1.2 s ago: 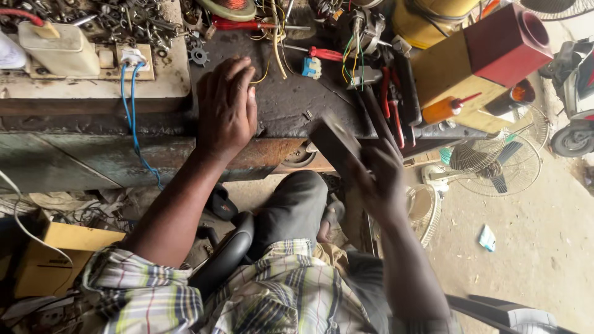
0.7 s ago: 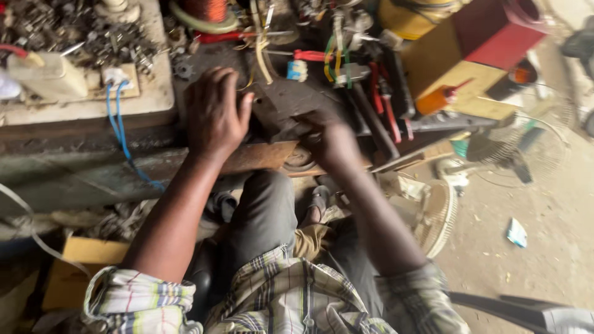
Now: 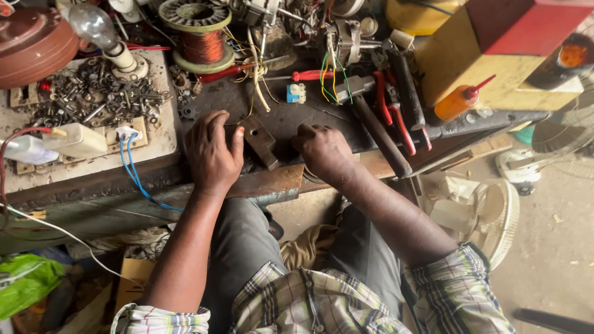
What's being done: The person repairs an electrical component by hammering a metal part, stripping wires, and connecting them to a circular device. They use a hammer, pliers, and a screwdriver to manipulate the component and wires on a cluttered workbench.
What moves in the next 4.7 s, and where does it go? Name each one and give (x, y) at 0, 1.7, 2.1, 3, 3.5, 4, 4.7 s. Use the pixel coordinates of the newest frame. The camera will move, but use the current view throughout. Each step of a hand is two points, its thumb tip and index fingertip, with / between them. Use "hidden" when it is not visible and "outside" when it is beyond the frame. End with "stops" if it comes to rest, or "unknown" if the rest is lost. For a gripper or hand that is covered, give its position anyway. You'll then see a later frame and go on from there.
small metal motor with shaft and colored wires: (343, 42) (345, 35) (276, 2) (217, 155) (224, 156) stops
left hand: (240, 127)/(226, 113) (345, 67)/(349, 7) (281, 65)/outside (232, 175)/(214, 124) (220, 152)/(219, 120) (220, 152)/(216, 120) (239, 166)/(219, 118)
right hand: (305, 149)/(294, 146) (316, 113)/(326, 104) (310, 117)/(314, 107) (308, 117)/(309, 112) (274, 133)/(271, 126) (258, 131)/(253, 127) (258, 130)/(255, 126)

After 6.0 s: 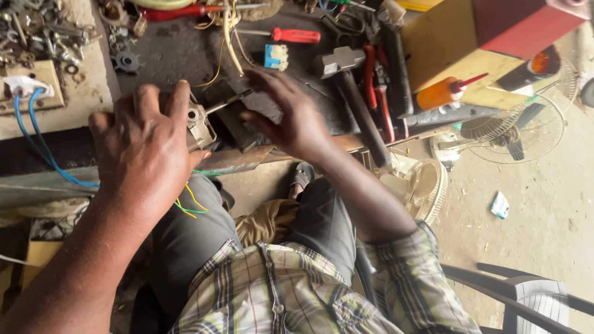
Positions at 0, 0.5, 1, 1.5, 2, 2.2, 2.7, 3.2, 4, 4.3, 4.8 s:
small metal motor with shaft and colored wires: (182, 125) (185, 122) (179, 123) (186, 123) (185, 121) (185, 121) (184, 122) (185, 122) (186, 120) (189, 120) (182, 113)
ball-peen hammer with black handle: (395, 60) (381, 43) (252, 101) (254, 102) (259, 99) (262, 97) (263, 95) (265, 98) (269, 92) (275, 96) (383, 18)
left hand: (206, 157)/(182, 81) (198, 143)/(169, 82) (169, 127)/(158, 89) (170, 126)/(159, 86) (173, 125)/(161, 87) (174, 127)/(161, 84) (180, 136)/(160, 86) (179, 135)/(162, 85) (181, 133)/(162, 82) (186, 122)/(167, 81) (199, 144)/(171, 78)
right hand: (246, 118)/(252, 77) (383, 70)/(396, 42) (285, 146)/(276, 109) (278, 151)/(264, 115) (279, 151)/(267, 118) (283, 152)/(271, 116) (282, 150)/(272, 116) (282, 152)/(273, 118) (282, 153)/(275, 118) (293, 149)/(288, 113) (373, 44)/(390, 9)

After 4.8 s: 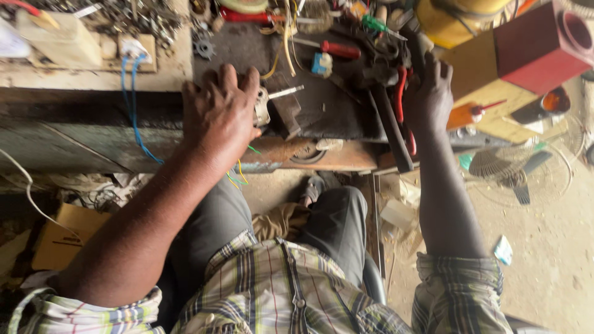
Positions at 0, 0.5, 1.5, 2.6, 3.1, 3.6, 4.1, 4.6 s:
dark rectangular metal block: (283, 109) (288, 115) (340, 112) outside hidden hidden hidden hidden
small metal motor with shaft and colored wires: (247, 105) (251, 108) (273, 96) (263, 83) (263, 83) (263, 83) (267, 80) (275, 102)
ball-peen hammer with black handle: (419, 58) (403, 68) stops
left hand: (256, 131)/(251, 72) (264, 139)/(256, 79) (305, 123)/(311, 62) outside unknown
right hand: (413, 73)/(431, 46) (280, 128)/(306, 93) (333, 122)/(354, 105) (350, 130)/(369, 98) (351, 127)/(369, 99) (344, 129)/(362, 102) (348, 125)/(361, 104) (355, 132)/(358, 116)

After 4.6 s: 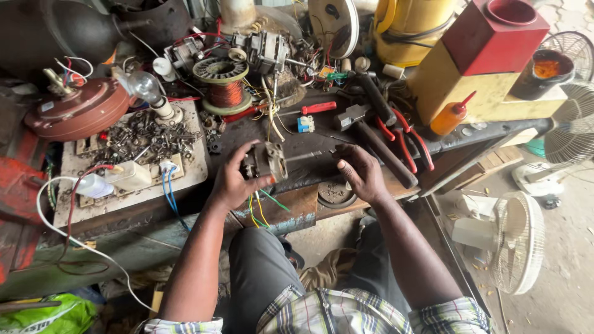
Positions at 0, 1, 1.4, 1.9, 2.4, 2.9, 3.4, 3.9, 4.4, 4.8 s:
small metal motor with shaft and colored wires: (265, 162) (279, 162) (280, 158) (280, 153) (284, 151) (286, 154) (284, 152) (277, 154) (289, 159) (278, 159)
left hand: (274, 179)/(259, 141) (270, 163)/(268, 142) (268, 163)/(263, 143) (265, 155)/(262, 139) (262, 144)/(265, 136) (266, 144)/(265, 139) (262, 141)/(261, 138) (252, 147)/(249, 138) (267, 159)/(265, 144) (270, 165)/(260, 144)
right hand: (338, 163)/(340, 148) (328, 172)/(334, 166) (280, 239)/(284, 218) (275, 221)/(277, 217) (285, 194)/(289, 190) (283, 218)/(287, 215) (287, 212)/(289, 211) (285, 216)/(288, 215) (306, 211)/(311, 192) (375, 174)/(380, 151)

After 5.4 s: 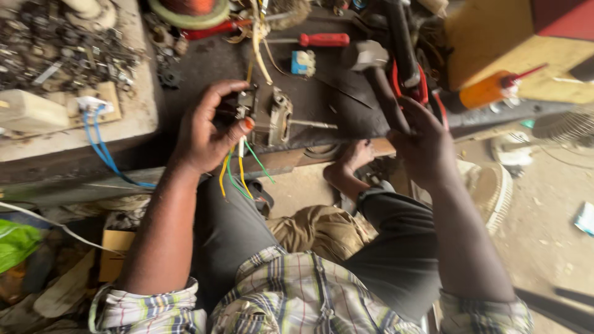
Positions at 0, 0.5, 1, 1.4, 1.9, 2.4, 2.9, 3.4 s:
square-headed hammer with long brown handle: (390, 104) (432, 46) stops
left hand: (251, 124)/(242, 86) (252, 120)/(243, 80) (250, 123)/(245, 85) (249, 113)/(257, 79) (251, 108)/(263, 77) (270, 105)/(262, 60) (221, 198)/(190, 172) (192, 194)/(166, 177)
right hand: (392, 132)/(405, 96) (434, 66)/(448, 33) (379, 146)/(389, 125) (313, 206)/(311, 191) (299, 219)/(294, 205) (305, 223)/(300, 207) (309, 219)/(304, 204) (311, 215)/(304, 201)

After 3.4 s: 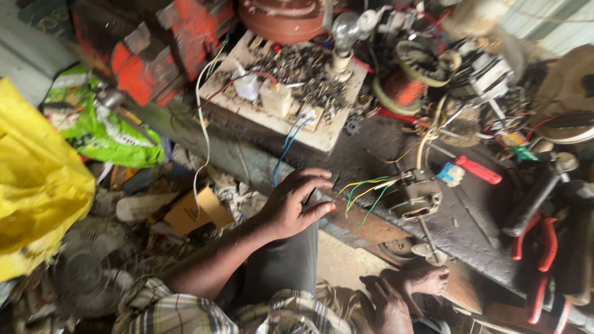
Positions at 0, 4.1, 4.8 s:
round reddish-brown ceiling fan motor: (283, 13) (374, 49) (486, 198)
left hand: (330, 208)/(328, 185) (439, 40)/(431, 39) (560, 203)/(553, 189)
right hand: (360, 295)/(363, 279) (372, 290)/(376, 269) (525, 294)/(543, 285)

